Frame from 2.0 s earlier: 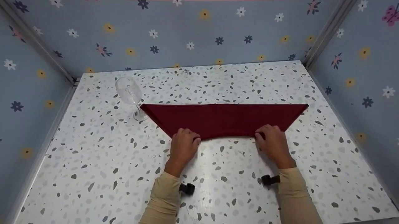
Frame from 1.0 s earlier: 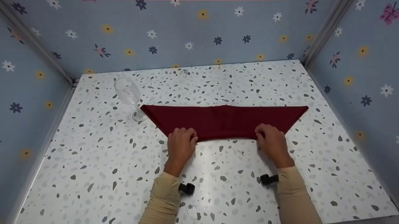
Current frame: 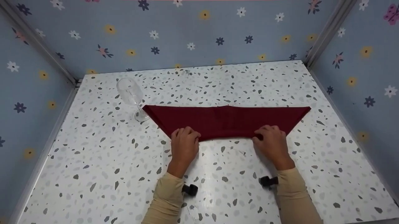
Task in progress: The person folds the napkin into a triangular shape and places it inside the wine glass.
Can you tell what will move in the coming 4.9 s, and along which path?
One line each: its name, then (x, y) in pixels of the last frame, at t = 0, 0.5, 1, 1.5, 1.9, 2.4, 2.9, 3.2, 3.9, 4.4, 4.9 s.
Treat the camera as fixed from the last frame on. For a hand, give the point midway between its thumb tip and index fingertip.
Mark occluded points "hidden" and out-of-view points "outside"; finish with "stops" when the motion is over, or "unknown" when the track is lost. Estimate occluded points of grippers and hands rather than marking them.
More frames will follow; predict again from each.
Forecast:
left hand: (194, 133) (195, 134) (194, 133) (192, 132) (191, 132) (190, 132) (192, 131) (190, 130) (186, 129) (187, 131) (192, 131)
right hand: (250, 132) (250, 132) (251, 130) (255, 128) (256, 130) (255, 132) (252, 131) (253, 130) (256, 129) stops

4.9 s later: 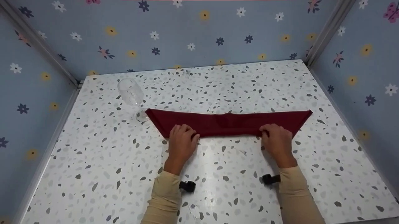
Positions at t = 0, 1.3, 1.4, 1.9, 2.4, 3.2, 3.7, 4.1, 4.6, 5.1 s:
left hand: (193, 130) (207, 133) (207, 132) (208, 131) (204, 130) stops
right hand: (257, 128) (239, 131) (239, 132) (238, 133) (241, 131) (246, 129) (248, 127) (250, 127) (251, 127) (253, 130)

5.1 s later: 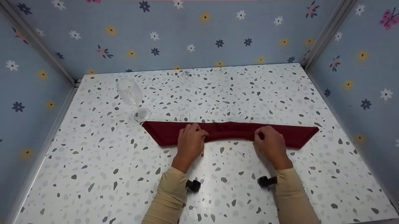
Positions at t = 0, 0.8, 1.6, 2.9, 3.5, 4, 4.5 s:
left hand: (201, 132) (199, 133) (194, 129) (187, 133) (180, 129) (178, 128) (177, 128)

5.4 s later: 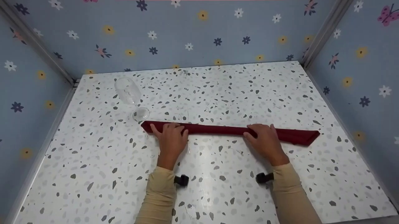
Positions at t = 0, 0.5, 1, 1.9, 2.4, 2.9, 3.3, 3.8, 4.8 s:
left hand: (181, 127) (181, 126) (182, 128) (205, 131) (212, 128) (217, 127) (216, 129) (217, 129) (220, 136)
right hand: (241, 127) (234, 125) (232, 126) (229, 129) (229, 129) (229, 131) (229, 134) (227, 135) (224, 136)

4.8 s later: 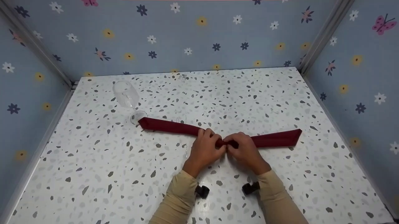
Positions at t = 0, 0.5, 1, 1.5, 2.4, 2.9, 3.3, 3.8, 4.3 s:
right hand: (221, 141) (222, 142) (224, 142) (225, 139) (230, 134) (227, 134) stops

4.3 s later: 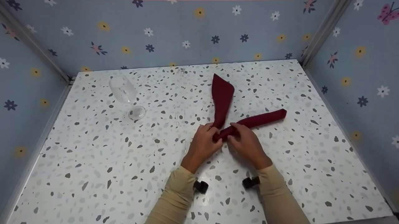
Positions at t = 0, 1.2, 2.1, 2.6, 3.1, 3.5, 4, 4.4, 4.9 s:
dark red cloth napkin: (226, 130) (233, 114) (233, 114) (233, 114) (233, 112) (234, 112) (235, 112) (234, 114) (233, 117)
left hand: (215, 134) (211, 137) (210, 132) (209, 127) (211, 124) (212, 123) (213, 125) (214, 126) (216, 128)
right hand: (226, 127) (224, 125) (230, 123) (231, 120) (231, 118) (231, 118) (231, 119) (229, 119) (228, 121)

